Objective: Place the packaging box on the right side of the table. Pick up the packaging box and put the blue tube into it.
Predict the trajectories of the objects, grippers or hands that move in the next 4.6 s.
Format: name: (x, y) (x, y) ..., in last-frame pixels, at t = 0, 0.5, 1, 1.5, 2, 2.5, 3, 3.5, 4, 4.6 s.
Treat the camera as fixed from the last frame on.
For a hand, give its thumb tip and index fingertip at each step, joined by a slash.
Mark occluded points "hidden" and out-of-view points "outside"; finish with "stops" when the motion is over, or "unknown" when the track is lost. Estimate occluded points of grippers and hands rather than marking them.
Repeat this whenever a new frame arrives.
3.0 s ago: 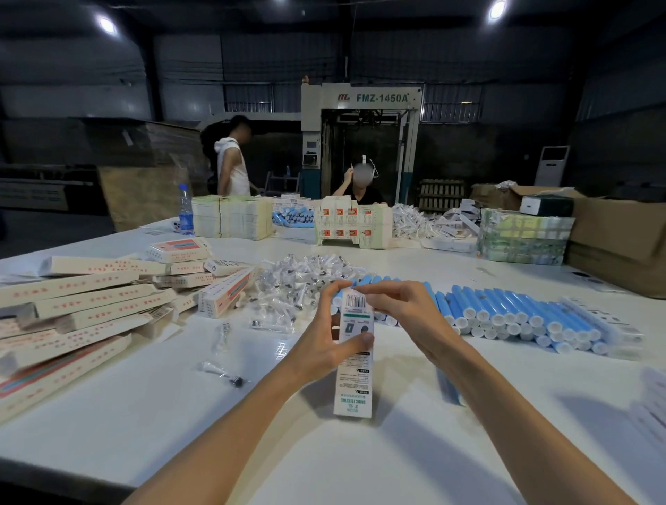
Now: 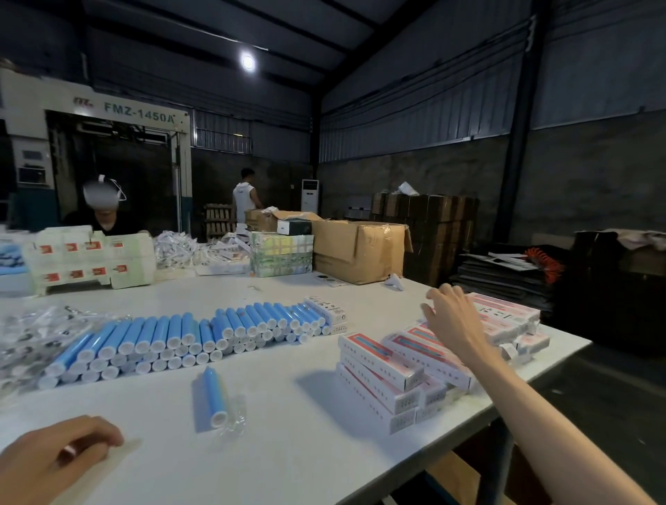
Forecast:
white and pink packaging box: hidden hidden hidden hidden hidden outside (63, 394) (71, 407) (63, 412) (38, 424)
blue tube: (214, 396) (214, 396) (214, 396) (214, 396) (214, 396) (214, 396) (215, 405) (193, 367) (122, 287) (69, 334)
left hand: (95, 474)/(109, 470) (102, 443)/(123, 427) (68, 431)/(82, 431) outside outside outside (87, 356)/(84, 347) (104, 367)/(88, 360) (110, 364)/(94, 358) (79, 366)/(76, 358)
right hand: (424, 302)/(430, 297) (216, 323)/(204, 325) (119, 414)/(98, 413) (106, 414)/(83, 415) (102, 415)/(78, 419) (107, 391)/(82, 395) (202, 366)/(213, 351) (183, 348)/(200, 365) (128, 269)/(154, 245) (81, 331)/(80, 320)

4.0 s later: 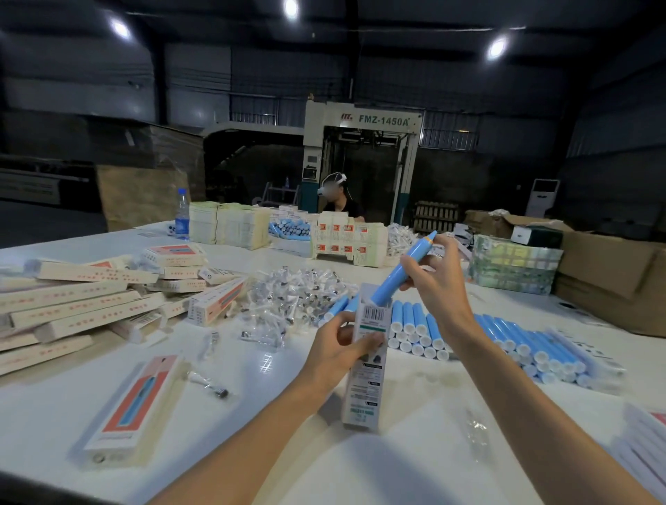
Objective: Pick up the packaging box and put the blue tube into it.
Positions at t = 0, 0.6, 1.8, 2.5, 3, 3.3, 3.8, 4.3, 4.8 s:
white and pink packaging box: (367, 362) (351, 363) (260, 347) (272, 354) (364, 362) (367, 362) (369, 361) (377, 367) (380, 378)
blue tube: (402, 271) (360, 298) hidden hidden hidden hidden hidden hidden hidden
brush head in clear wrapper: hidden hidden hidden (315, 300) (390, 265) (373, 278) hidden hidden hidden
left hand: (383, 333)/(368, 322) (360, 325)/(357, 317) (273, 316)/(267, 307) (283, 324)/(281, 316) (379, 333)/(360, 321) (382, 333)/(364, 320) (382, 334)/(362, 315) (385, 335)/(370, 302) (388, 345)/(377, 308)
right hand: (405, 256)/(427, 238) (366, 298)/(362, 288) (283, 337)/(280, 319) (315, 309)/(311, 299) (389, 252)/(399, 246) (368, 275)/(376, 268) (389, 299)/(387, 290) (384, 328)/(380, 308) (401, 308)/(400, 301)

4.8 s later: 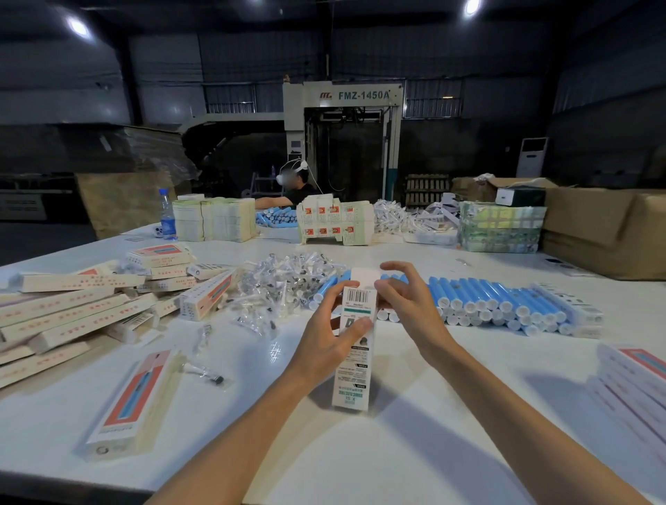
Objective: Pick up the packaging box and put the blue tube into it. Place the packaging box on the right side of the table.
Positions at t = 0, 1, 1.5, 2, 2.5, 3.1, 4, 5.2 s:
white and pink packaging box: (355, 346) (350, 351) (351, 352) (353, 354) (350, 351) (354, 342) outside hidden
left hand: (368, 316)/(355, 283) (366, 321)/(349, 288) (368, 322)/(343, 278) (374, 324)/(352, 282) (367, 318)/(348, 286) (356, 311)/(330, 291) (374, 366)/(383, 347) (326, 363)/(343, 361)
right hand: (378, 279)/(377, 273) (361, 288)/(358, 288) (357, 288)/(353, 287) (365, 289)/(361, 289) (364, 304)/(362, 290) (360, 309)/(354, 299) outside (358, 330)/(348, 326)

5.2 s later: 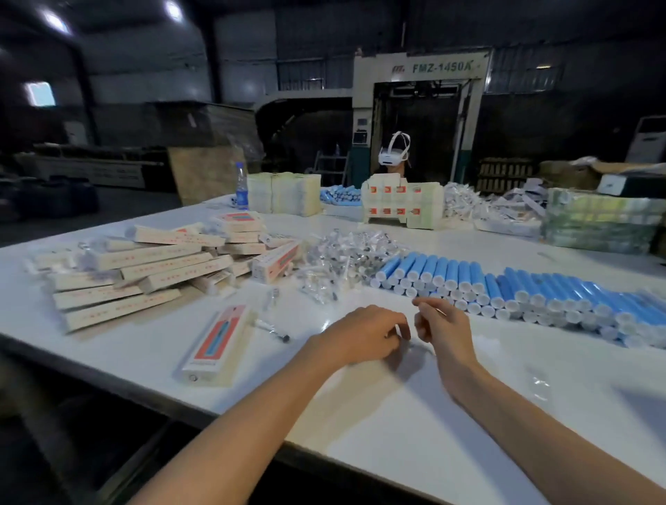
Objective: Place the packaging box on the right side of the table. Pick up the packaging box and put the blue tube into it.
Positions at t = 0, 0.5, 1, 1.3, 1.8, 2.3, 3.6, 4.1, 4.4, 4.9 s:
white and pink packaging box: (219, 344) (225, 323) (305, 278) (379, 281) (381, 290) (382, 287) (385, 303) (363, 293) (320, 292) (319, 288)
blue tube: hidden hidden hidden hidden (479, 275) (489, 246) (411, 230) hidden hidden hidden
left hand: (386, 338)/(404, 339) (251, 328)/(208, 305) (332, 278)/(301, 257) (406, 253)/(388, 267) (401, 273)/(389, 269) (400, 276)/(389, 272) (413, 297)/(391, 245) (386, 289)/(357, 242) (338, 285)/(302, 244) (340, 281)/(297, 241)
right hand: (422, 311)/(411, 305) (405, 318)/(394, 314) (401, 321)/(390, 317) (436, 300)/(424, 294) (483, 275)/(482, 273) (483, 252)/(490, 250) (401, 236)/(411, 206) (392, 246)/(392, 230) (344, 291)/(338, 281) (322, 292)/(320, 286)

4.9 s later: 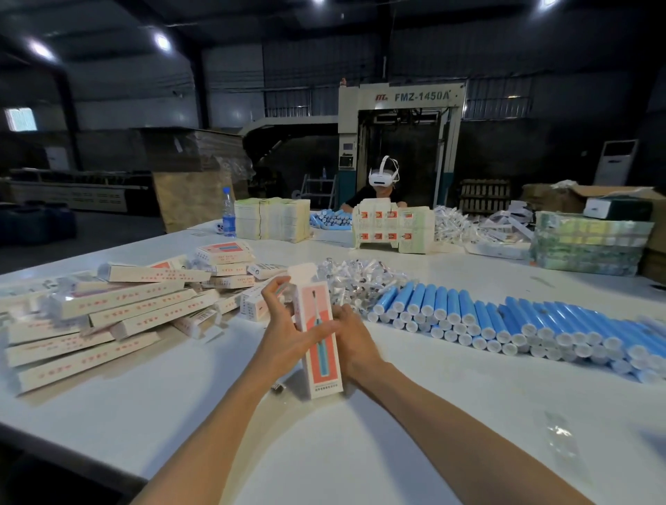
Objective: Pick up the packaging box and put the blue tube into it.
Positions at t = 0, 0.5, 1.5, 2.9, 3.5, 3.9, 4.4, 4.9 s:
white and pink packaging box: (318, 336) (356, 348) (403, 356) (407, 364) (400, 362) (405, 365) stops
brush head in clear wrapper: hidden (407, 299) (402, 265) hidden hidden hidden hidden hidden
left hand: (340, 323)/(291, 278) (373, 331)/(352, 304) (424, 338)/(395, 305) (422, 340)/(391, 288) (423, 342)/(387, 287) (426, 342)/(392, 286) (425, 342)/(384, 278) (386, 301)/(390, 283)
right hand: (318, 331)/(316, 324) (411, 309)/(422, 264) (392, 262)/(394, 244) (419, 303)/(409, 300) (414, 287)/(413, 283) (420, 288)/(419, 285) (415, 296)/(406, 291) (411, 306)/(407, 294)

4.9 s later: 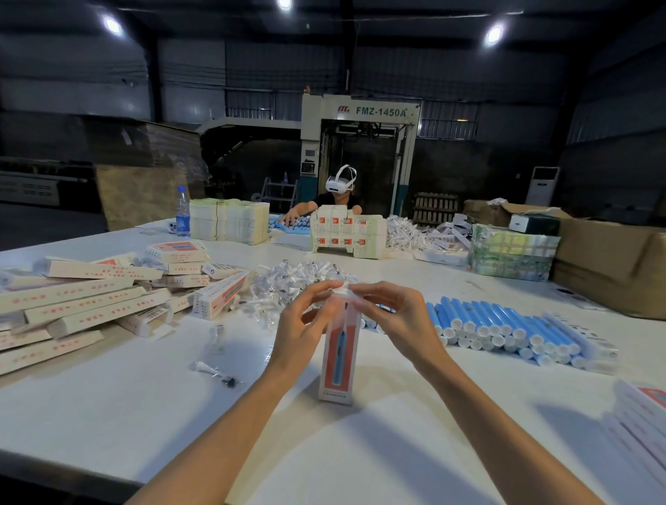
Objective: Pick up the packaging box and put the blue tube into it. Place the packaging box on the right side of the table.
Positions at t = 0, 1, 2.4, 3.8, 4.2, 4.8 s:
white and pink packaging box: (340, 348) (339, 350) (439, 372) outside hidden hidden
white and pink packaging box: (220, 294) (220, 294) (220, 294) (220, 294) (220, 294) (231, 284)
left hand: (333, 296)/(338, 280) (338, 293)/(341, 286) (386, 305)/(385, 299) (422, 385)/(441, 395) (331, 371)/(352, 381) (237, 287)/(218, 277)
right hand: (355, 301)/(352, 290) (354, 299)/(350, 290) (427, 344)/(411, 328) (571, 332)/(562, 338) (358, 341)/(347, 336) (331, 356)/(319, 356)

